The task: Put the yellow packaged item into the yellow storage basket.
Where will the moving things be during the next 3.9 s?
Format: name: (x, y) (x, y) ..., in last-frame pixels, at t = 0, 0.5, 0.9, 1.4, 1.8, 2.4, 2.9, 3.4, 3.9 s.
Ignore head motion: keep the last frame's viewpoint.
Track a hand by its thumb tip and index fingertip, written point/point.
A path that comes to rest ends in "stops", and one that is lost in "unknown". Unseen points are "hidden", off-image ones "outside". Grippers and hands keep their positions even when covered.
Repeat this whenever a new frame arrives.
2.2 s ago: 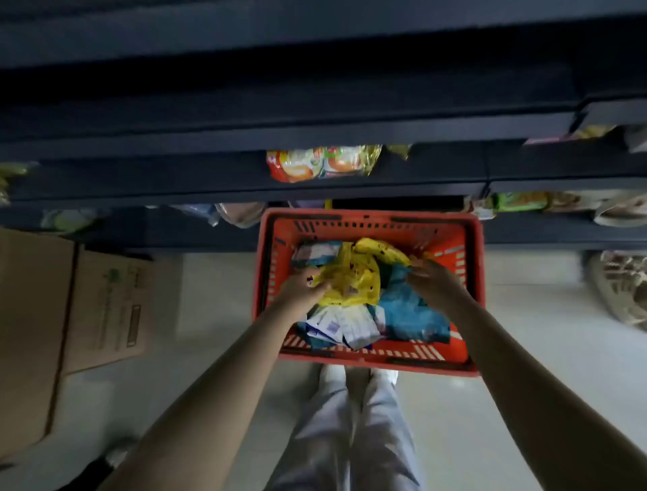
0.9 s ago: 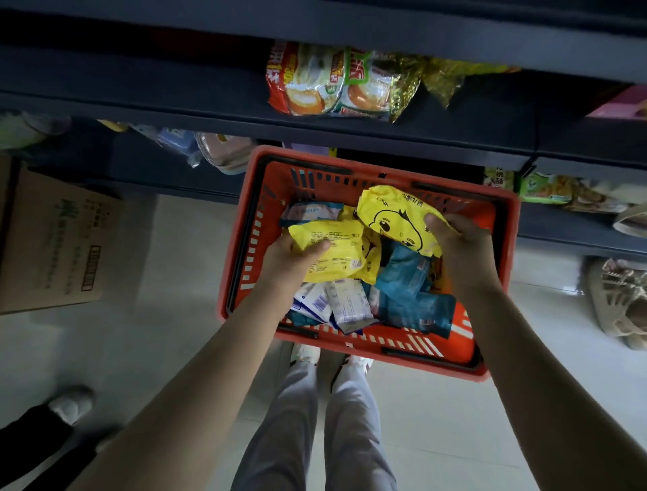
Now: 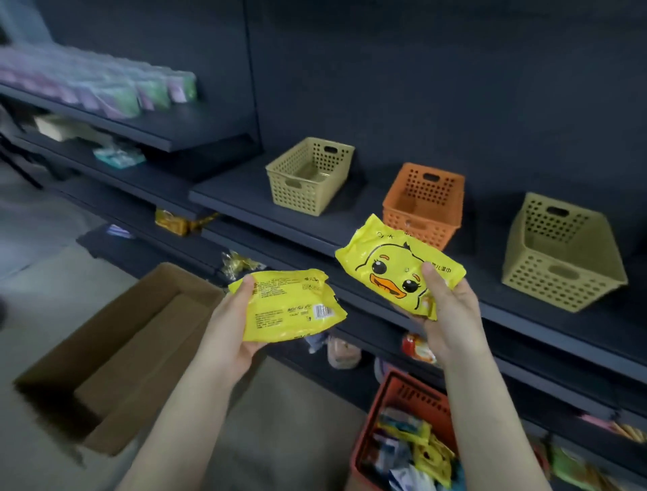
yellow duck wipes pack: (397, 267) (302, 191) (316, 136) (315, 152) (314, 160) stops
yellow duck wipes pack: (289, 305) (219, 214) (243, 144) (257, 126) (263, 132) (264, 134) (297, 117) (300, 169) (296, 175)
left hand: (254, 276)/(266, 280) (185, 188)/(198, 194) (219, 123)/(228, 129) (234, 106)/(249, 116) (246, 114)/(259, 125) (246, 118)/(258, 122) (276, 120)/(287, 138) (295, 134)/(297, 135) (295, 137)/(298, 136)
right hand: (423, 266)/(422, 258) (322, 187)/(326, 181) (333, 130)/(334, 128) (324, 143)/(325, 148) (320, 146)/(338, 147) (312, 151)/(317, 152) (315, 114)/(320, 136) (317, 157)/(324, 169) (300, 176)/(315, 165)

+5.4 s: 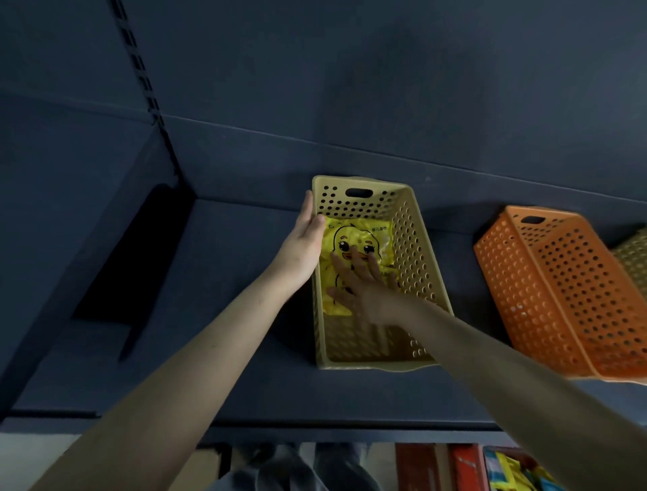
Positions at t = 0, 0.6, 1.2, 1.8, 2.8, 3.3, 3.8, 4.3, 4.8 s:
yellow duck wipes pack: hidden hidden (465, 460) (465, 460) (467, 462) (485, 471) (489, 470) outside outside
left hand: (323, 209)/(310, 188) (525, 332)/(528, 308) outside outside (505, 484)/(491, 452) (532, 483)/(512, 467) (546, 475)/(517, 460) outside outside
right hand: (328, 288)/(334, 249) outside outside outside outside outside outside outside outside

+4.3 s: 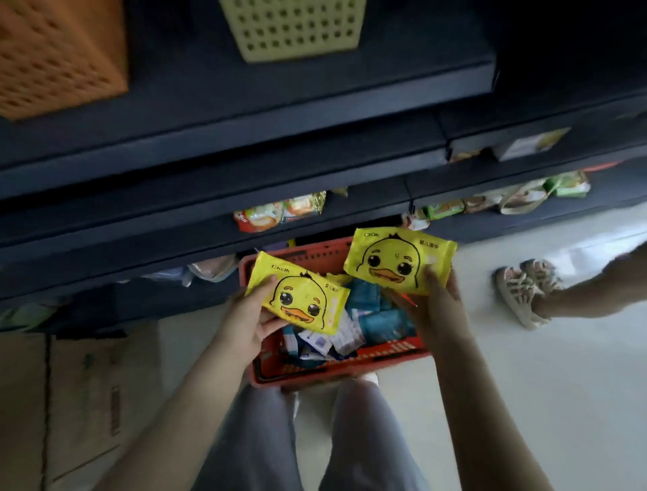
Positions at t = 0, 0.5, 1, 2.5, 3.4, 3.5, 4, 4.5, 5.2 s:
yellow duck wipes pack: (398, 260) (115, 189) outside outside outside outside outside stops
yellow duck wipes pack: (298, 294) (51, 312) outside outside outside outside outside outside outside
left hand: (277, 280)/(278, 277) outside outside outside outside outside outside outside outside
right hand: (422, 267)/(420, 252) (130, 207)/(155, 153) outside outside outside outside outside outside outside

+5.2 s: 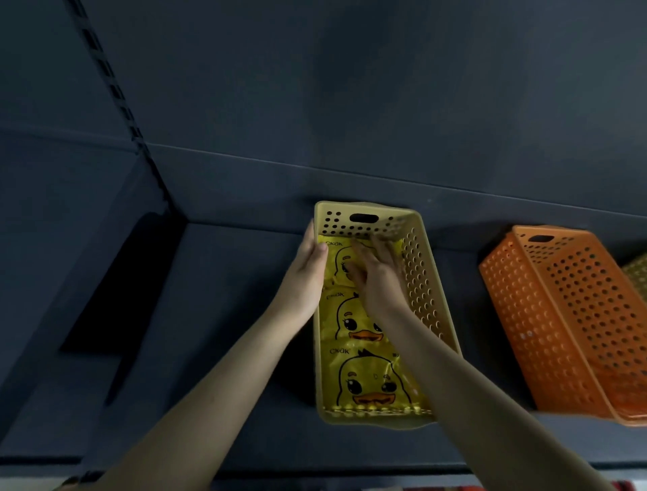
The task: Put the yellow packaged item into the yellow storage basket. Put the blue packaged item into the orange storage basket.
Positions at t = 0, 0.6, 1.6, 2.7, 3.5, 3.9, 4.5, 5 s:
left hand: (327, 240)/(316, 218) (359, 240)/(349, 214) outside outside outside outside outside outside
right hand: (350, 261)/(355, 235) (482, 272)/(490, 237) outside outside outside outside outside outside

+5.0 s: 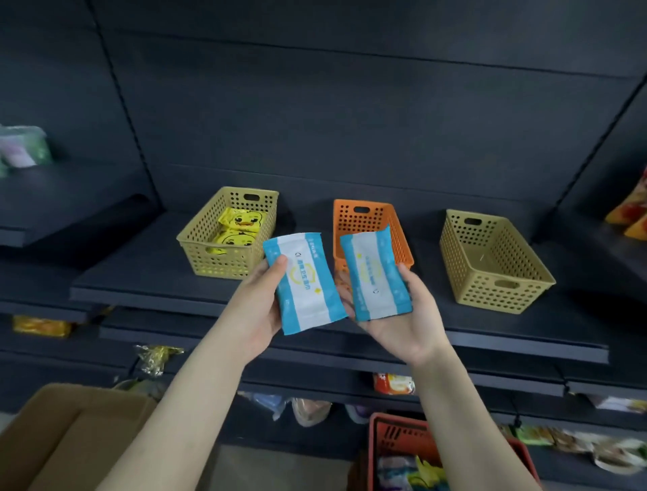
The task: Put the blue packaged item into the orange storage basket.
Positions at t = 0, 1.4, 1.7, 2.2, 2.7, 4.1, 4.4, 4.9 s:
blue and white wipes pack: (375, 274) (359, 233) (355, 239) stops
blue and white wipes pack: (304, 281) (313, 209) (314, 211) (341, 204) (353, 244) (357, 254) stops
left hand: (287, 256)/(297, 249) (299, 198)/(302, 202) (300, 203)/(301, 210) (322, 207)/(323, 210) (334, 206)/(329, 200) (331, 200)/(327, 189) (305, 211)/(311, 200) (301, 403)/(307, 402)
right hand: (395, 264)/(357, 262) (355, 232)/(361, 239) (354, 237)/(357, 251) (355, 208)/(354, 210) (364, 243)/(365, 241) (365, 214)/(375, 205) (375, 222)/(386, 210) (382, 464)/(392, 450)

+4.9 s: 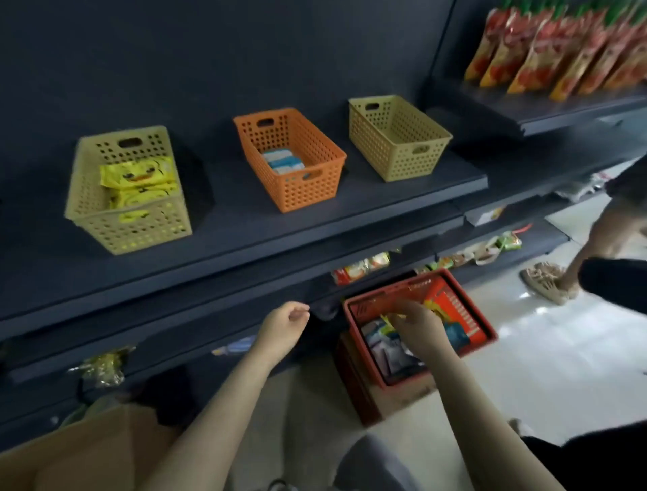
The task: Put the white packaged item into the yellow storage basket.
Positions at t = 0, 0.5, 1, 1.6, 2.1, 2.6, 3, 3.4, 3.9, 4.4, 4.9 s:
white and navy wipes pack: hidden (431, 329) (431, 329) (430, 336) (442, 264) (375, 208) (291, 189) (300, 120) (351, 84) (391, 95) (376, 125)
white and navy wipes pack: hidden (421, 343) (421, 343) (417, 341) (402, 294) (344, 237) (269, 194) (254, 135) (298, 102) (326, 103) (329, 103)
left hand: (307, 312)/(311, 309) (392, 354)/(394, 356) (405, 333)/(404, 337) (407, 330)/(402, 330) (381, 284)/(384, 283) (306, 214)/(312, 214) (233, 161)/(240, 163) (224, 103)/(233, 106) (280, 78)/(285, 88) (322, 92)/(319, 97) (326, 89)/(324, 101)
right hand: (390, 316)/(390, 305) (475, 342)/(471, 343) (429, 323)/(429, 319) (424, 332)/(426, 328) (447, 251)/(449, 249) (382, 183)/(388, 174) (272, 156)/(268, 174) (302, 94)/(269, 116) (348, 75)/(339, 87) (387, 96)/(390, 102) (372, 130)/(379, 134)

